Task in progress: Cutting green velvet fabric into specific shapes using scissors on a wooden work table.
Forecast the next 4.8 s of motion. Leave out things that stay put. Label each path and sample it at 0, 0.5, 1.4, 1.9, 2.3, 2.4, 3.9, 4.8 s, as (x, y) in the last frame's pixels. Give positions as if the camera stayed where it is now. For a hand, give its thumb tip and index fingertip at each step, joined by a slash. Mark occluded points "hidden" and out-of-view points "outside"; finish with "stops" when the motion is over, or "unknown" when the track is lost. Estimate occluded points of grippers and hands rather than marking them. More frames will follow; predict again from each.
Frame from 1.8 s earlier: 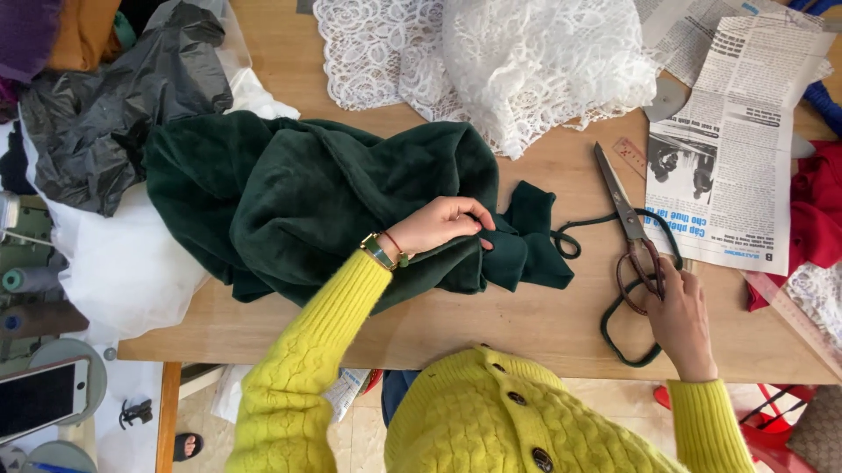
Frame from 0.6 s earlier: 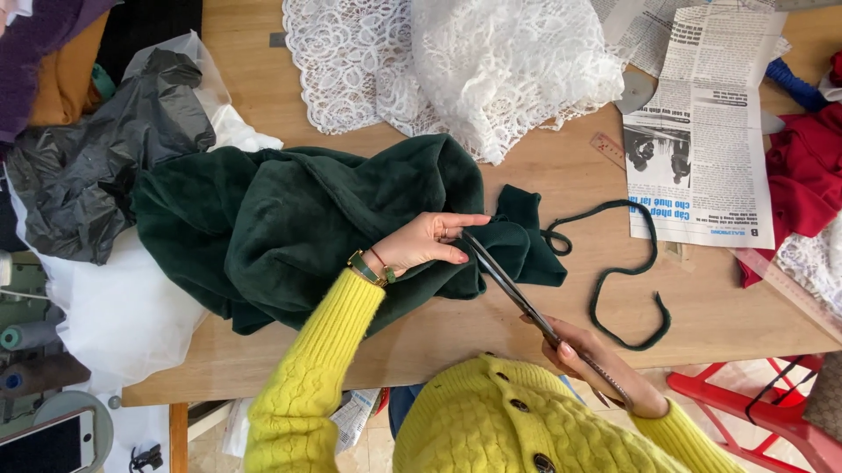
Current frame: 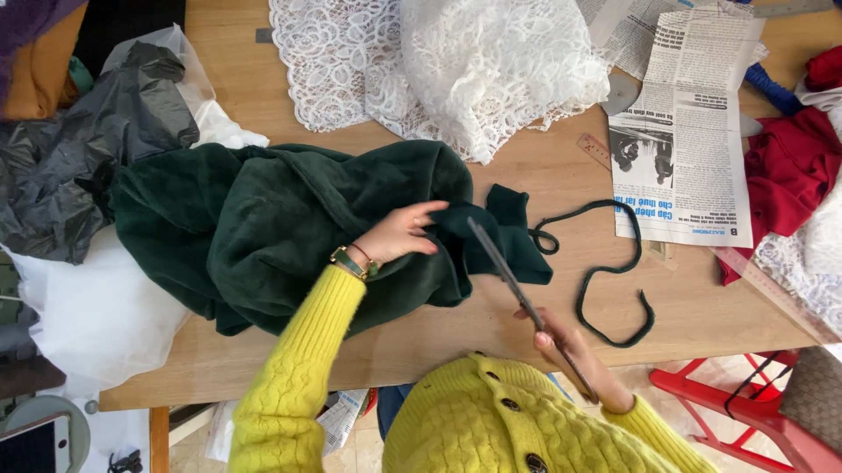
large tailor scissors: (524, 302) (634, 224) (657, 231) stops
small dark green fabric piece: (497, 240) (448, 208) (477, 214) (504, 242) (530, 249) (526, 245) (509, 260) (561, 299)
green velvet garment: (292, 236) (256, 232) (268, 233) stops
left hand: (436, 251)/(447, 205) (398, 201)/(383, 209) (501, 253)/(487, 237) (497, 251)/(496, 250) (478, 237)/(485, 245) (471, 232)/(481, 236) (484, 261)/(502, 262) (525, 309)/(516, 302)
right hand: (538, 334)/(516, 319) (633, 266)/(653, 230) (496, 236)/(500, 235) (555, 240)/(553, 245) (596, 225)/(577, 232) (599, 223)/(573, 223) (532, 241)/(532, 226) (615, 275)/(619, 260)

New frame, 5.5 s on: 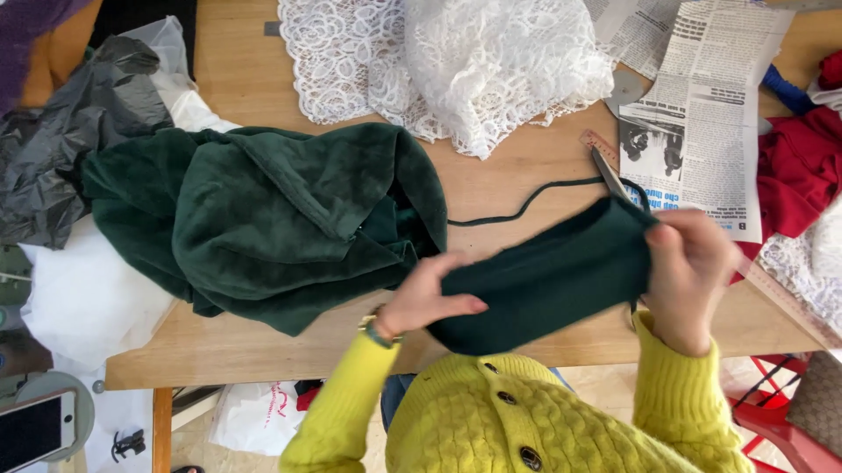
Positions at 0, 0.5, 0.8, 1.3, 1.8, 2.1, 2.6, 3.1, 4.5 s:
small dark green fabric piece: (546, 282) (482, 254) (486, 254) (494, 276) (494, 281) (488, 280) (479, 278) (479, 277) (503, 315)
left hand: (483, 306)/(483, 259) (471, 242)/(462, 240) (487, 239)/(472, 230) (513, 278)/(497, 269) (491, 266)/(482, 257) (488, 266)/(477, 243) (515, 323)/(524, 272) (511, 301)/(520, 273) (498, 323)/(495, 293)
right hand: (659, 228)/(652, 226) (535, 226)/(549, 232) (530, 214)/(534, 217) (559, 231)/(553, 229) (543, 225)/(550, 225) (559, 229)/(562, 221) (537, 280)/(561, 249) (552, 267)/(572, 263) (558, 294)/(559, 282)

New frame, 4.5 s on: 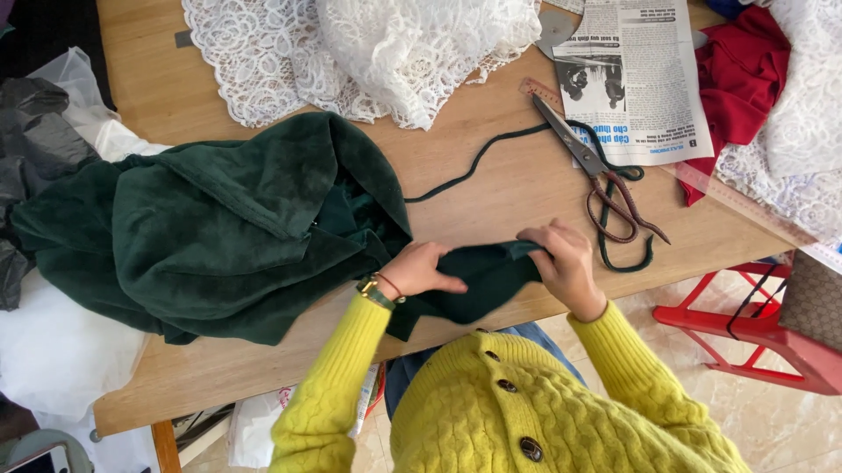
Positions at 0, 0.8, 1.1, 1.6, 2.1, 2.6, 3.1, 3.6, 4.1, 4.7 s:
large tailor scissors: (593, 166) (593, 166) (593, 166) (596, 163) (635, 236) (612, 367) (563, 304) (561, 305) (547, 283) (543, 278)
small dark green fabric piece: (474, 280) (453, 260) stops
left hand: (467, 288)/(462, 260) (481, 295)/(478, 262) (481, 288)/(475, 288) (485, 290)/(496, 271) (484, 276)/(496, 271) (489, 279)/(499, 277) (495, 286)/(500, 278) stops
right hand: (519, 247)/(518, 235) (529, 214)/(529, 208) (529, 213)/(530, 208) (625, 229)/(636, 199) (657, 302)/(655, 286) (630, 387)/(607, 403) (564, 327)/(558, 302) (565, 318)/(562, 336) (547, 294)/(550, 318) (543, 287)/(549, 315)

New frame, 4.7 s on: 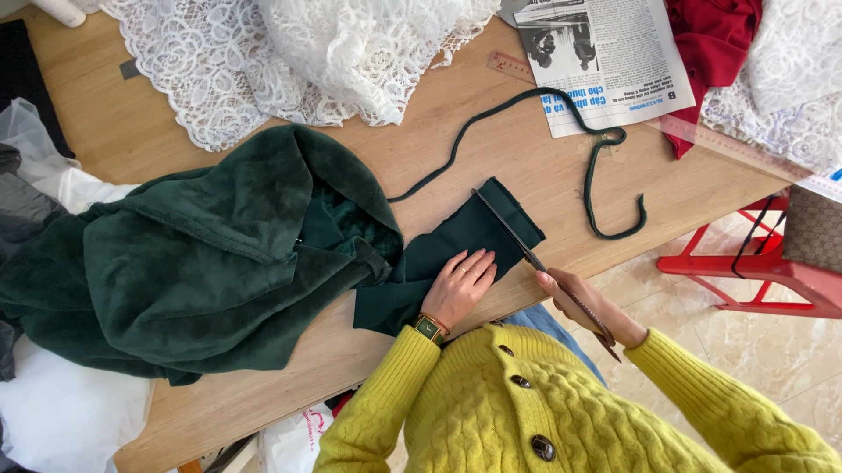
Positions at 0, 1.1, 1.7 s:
large tailor scissors: (535, 261) (553, 159) (553, 159)
small dark green fabric piece: (449, 255) (424, 271) (424, 271)
newspaper sheet with blue headline: (606, 46) outside outside
left hand: (491, 275)/(494, 267) (526, 264)/(533, 234) (562, 239)/(568, 217)
right hand: (537, 270)/(547, 297) (617, 110)/(640, 80) outside

